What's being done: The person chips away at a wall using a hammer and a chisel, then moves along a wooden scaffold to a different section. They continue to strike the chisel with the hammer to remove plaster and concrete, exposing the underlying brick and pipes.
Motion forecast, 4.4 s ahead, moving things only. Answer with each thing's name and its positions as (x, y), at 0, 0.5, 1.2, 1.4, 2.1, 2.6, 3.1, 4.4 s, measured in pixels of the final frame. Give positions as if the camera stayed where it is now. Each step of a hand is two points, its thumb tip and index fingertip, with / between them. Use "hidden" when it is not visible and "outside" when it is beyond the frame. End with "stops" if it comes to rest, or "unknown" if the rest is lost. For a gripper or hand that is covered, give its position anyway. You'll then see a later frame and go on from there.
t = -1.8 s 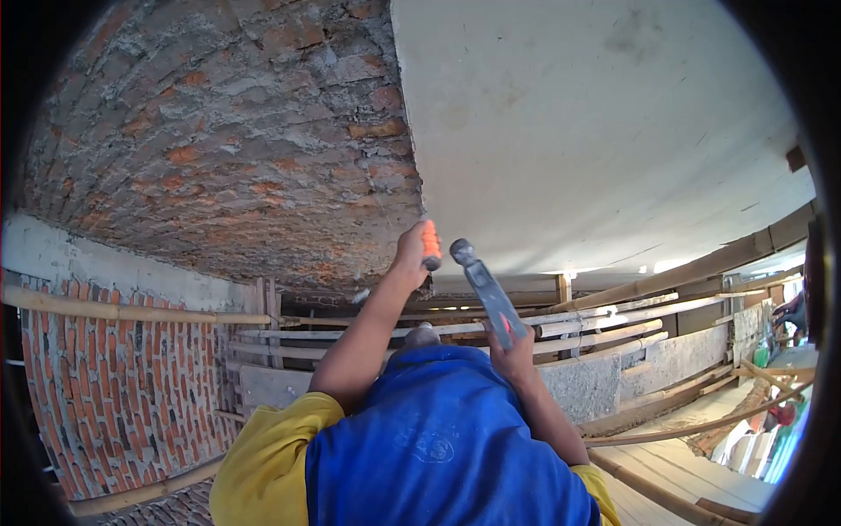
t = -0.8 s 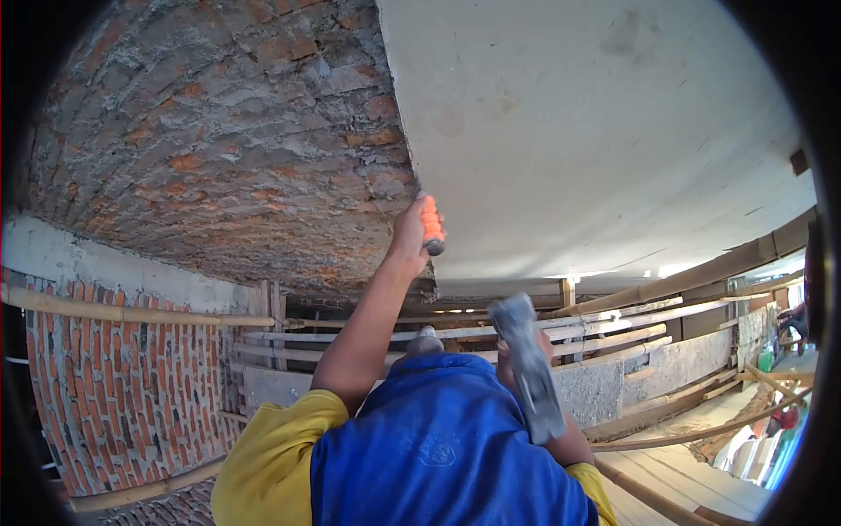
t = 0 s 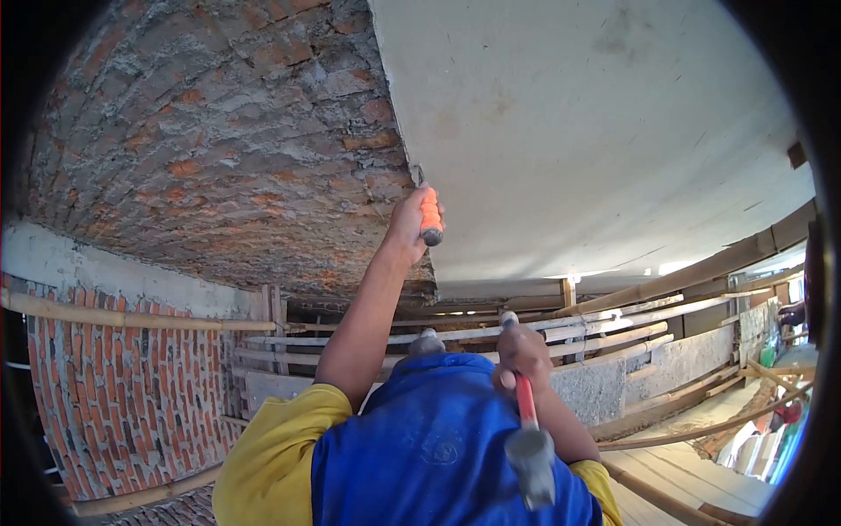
claw hammer with red handle: (527, 414) (521, 400) (466, 293) (471, 372) (465, 306) (457, 315) (458, 312) (477, 328)
left hand: (425, 185)/(435, 196) (417, 182)/(425, 191) (419, 182)/(431, 195) (420, 177)/(433, 190) (422, 186)/(430, 199) (424, 185)/(431, 196) (422, 183)/(429, 194) (420, 163)/(431, 175)
right hand: (482, 360)/(502, 345) (481, 357)/(503, 348) (475, 305)/(486, 300) (460, 334)/(479, 331) (475, 320)/(486, 317) (464, 332)/(474, 328) (464, 330)/(475, 326) (478, 332)/(492, 330)

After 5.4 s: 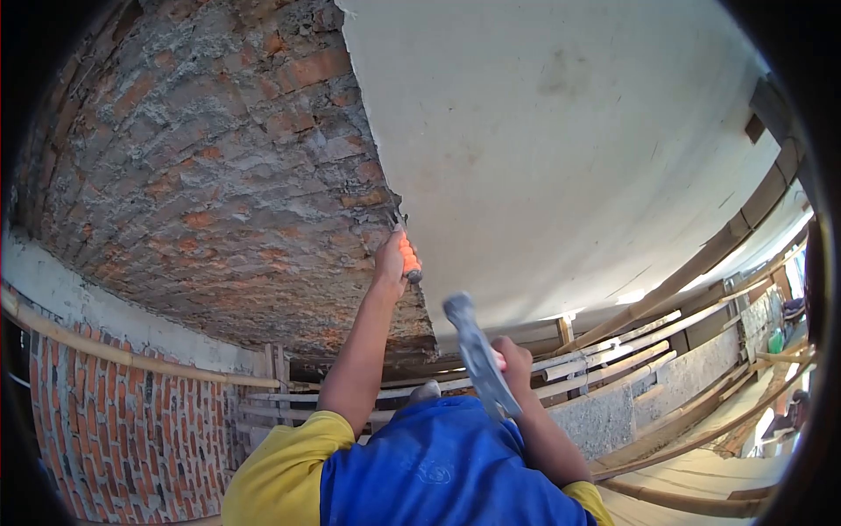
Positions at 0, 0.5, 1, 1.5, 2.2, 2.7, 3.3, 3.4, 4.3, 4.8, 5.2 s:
claw hammer with red handle: (486, 360) (578, 426) (547, 424) (517, 383) (499, 337) (521, 354) (458, 328) (459, 335) (503, 366) (495, 389) (454, 369)
chisel with orange grip: (406, 250) (420, 220) (413, 218) (411, 218) (399, 232) (430, 305) (419, 257) (390, 260) (434, 292) (422, 285) (420, 292)
left hand: (398, 226)/(408, 236) (407, 190)/(422, 196) (402, 188)/(418, 194) (402, 189)/(416, 195) (384, 208)/(397, 213) (424, 285)/(432, 294) (402, 239)/(412, 244) (380, 247)/(389, 250) (424, 272)/(434, 280) (419, 266)/(425, 275) (419, 274)/(425, 284)
right hand: (481, 352)/(492, 352) (529, 365)/(532, 359) (491, 353)/(501, 352) (483, 332)/(488, 331) (482, 337)/(485, 339) (497, 373)/(503, 372) (462, 342)/(472, 345) (463, 353)/(472, 354) (491, 380)/(501, 384) (467, 357)/(476, 360) (464, 358)/(471, 355)

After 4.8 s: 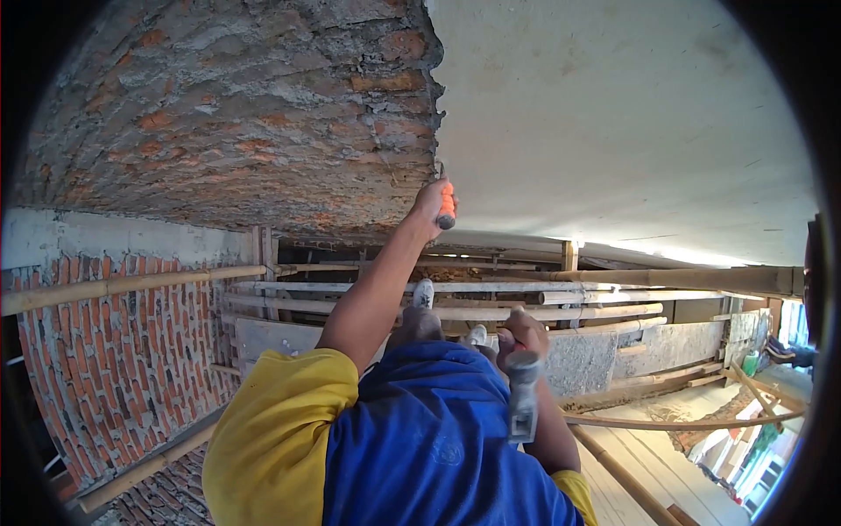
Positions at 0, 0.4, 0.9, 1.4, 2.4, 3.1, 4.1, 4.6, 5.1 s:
claw hammer with red handle: (522, 375) (471, 320) (465, 334) (471, 324) (484, 363) (484, 287) (502, 366) (519, 369) (487, 302)
right hand: (497, 327)/(506, 331) (486, 308)/(494, 308) (482, 309)/(490, 305) (483, 302)/(490, 297) (481, 337)/(505, 330) (516, 285)/(518, 280) (504, 316)/(505, 306) (503, 315)/(519, 310) (495, 309)/(501, 302)

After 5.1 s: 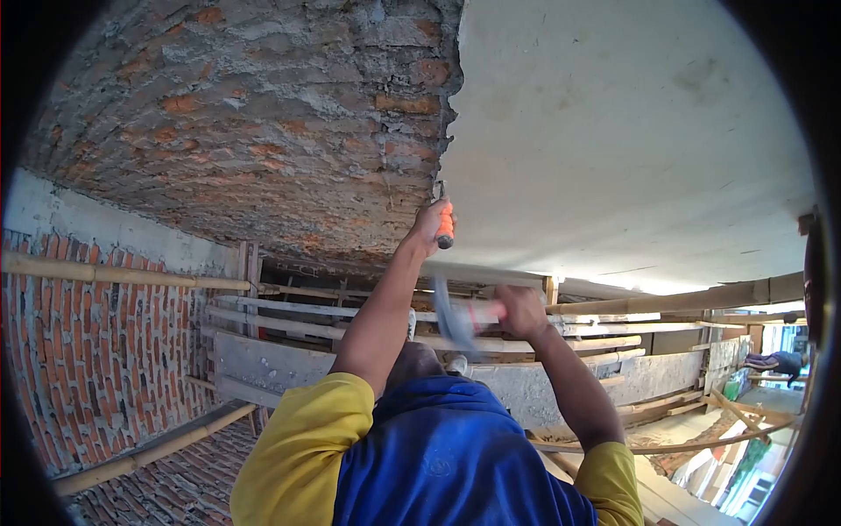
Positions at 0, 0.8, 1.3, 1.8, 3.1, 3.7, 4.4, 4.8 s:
claw hammer with red handle: (481, 313) (481, 353) (500, 329) (493, 426) (515, 469) (506, 482) (538, 492) (595, 466)
chisel with orange grip: (445, 218) (443, 217) (397, 251) hidden (444, 377) (575, 371) (664, 341) (692, 327)
left hand: (447, 197)/(450, 210) (444, 191)/(448, 206) (402, 233)/(402, 246) (361, 348)/(354, 351) (456, 380)/(454, 376) (586, 374)/(579, 369) (673, 331)/(667, 335) (704, 322)/(696, 310)
right hand: (489, 319)/(494, 313) (477, 320)/(493, 323) (500, 339)/(506, 342) (487, 439)/(487, 444) (500, 481)/(499, 482) (492, 487)/(489, 491) (529, 499)/(526, 506) (591, 466)/(588, 473)

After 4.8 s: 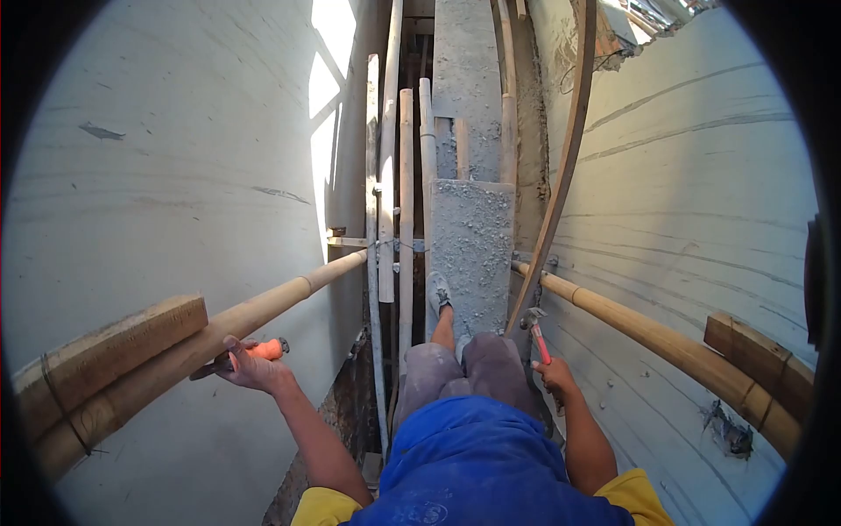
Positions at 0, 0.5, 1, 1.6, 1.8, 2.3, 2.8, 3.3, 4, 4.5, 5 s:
claw hammer with red handle: (541, 347) (549, 322) (556, 255) (584, 146) (595, 124) (565, 37) (513, 26) outside outside outside outside
chisel with orange grip: (252, 354) (252, 346) (249, 336) (247, 329) (252, 333) (300, 187) (349, 95) (383, 46) outside outside outside
left hand: (228, 340)/(224, 349) (224, 321)/(223, 335) (215, 309)/(223, 332) (212, 301)/(229, 322) (217, 307)/(229, 324) (315, 121)/(312, 137) (330, 82)/(333, 92) (370, 33)/(379, 36) outside outside outside
right hand: (535, 364)/(543, 372) (538, 340)/(546, 350) (557, 277)/(564, 278) (585, 160)/(591, 166) (594, 133)/(600, 140) (561, 41)/(564, 51) (509, 31)/(520, 39) outside outside outside unknown

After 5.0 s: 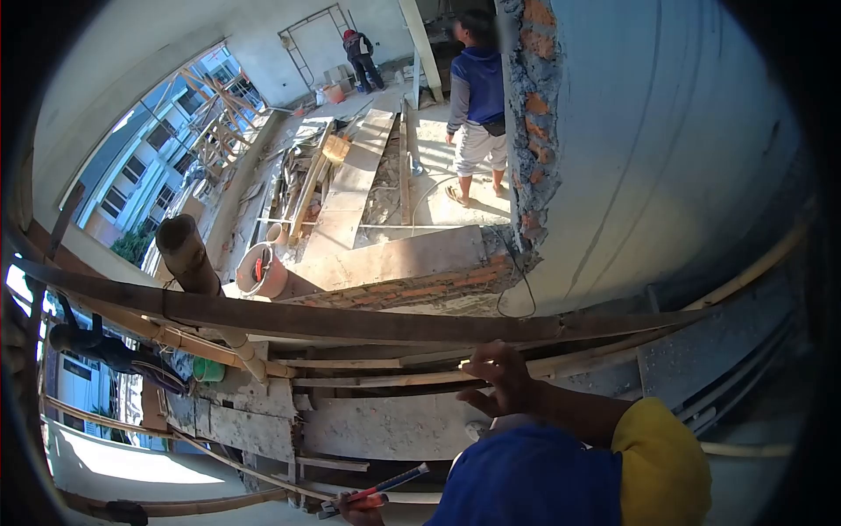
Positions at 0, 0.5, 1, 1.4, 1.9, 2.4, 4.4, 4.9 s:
claw hammer with red handle: (374, 490) (386, 453) (383, 405) (400, 365) hidden hidden hidden (650, 343)
chisel with orange grip: (364, 504) (375, 460) hidden hidden hidden hidden hidden hidden
left hand: (339, 496)/(347, 495) (359, 441)/(366, 444) (347, 371)/(349, 375) (412, 323)/(408, 328) (468, 283)/(460, 289) (480, 263)/(468, 268) unknown
right hand: (462, 396)/(467, 365) (501, 334)/(514, 318) (512, 331)/(519, 313) (620, 288)/(616, 279) (636, 290)/(635, 295) (632, 286)/(632, 295) unknown

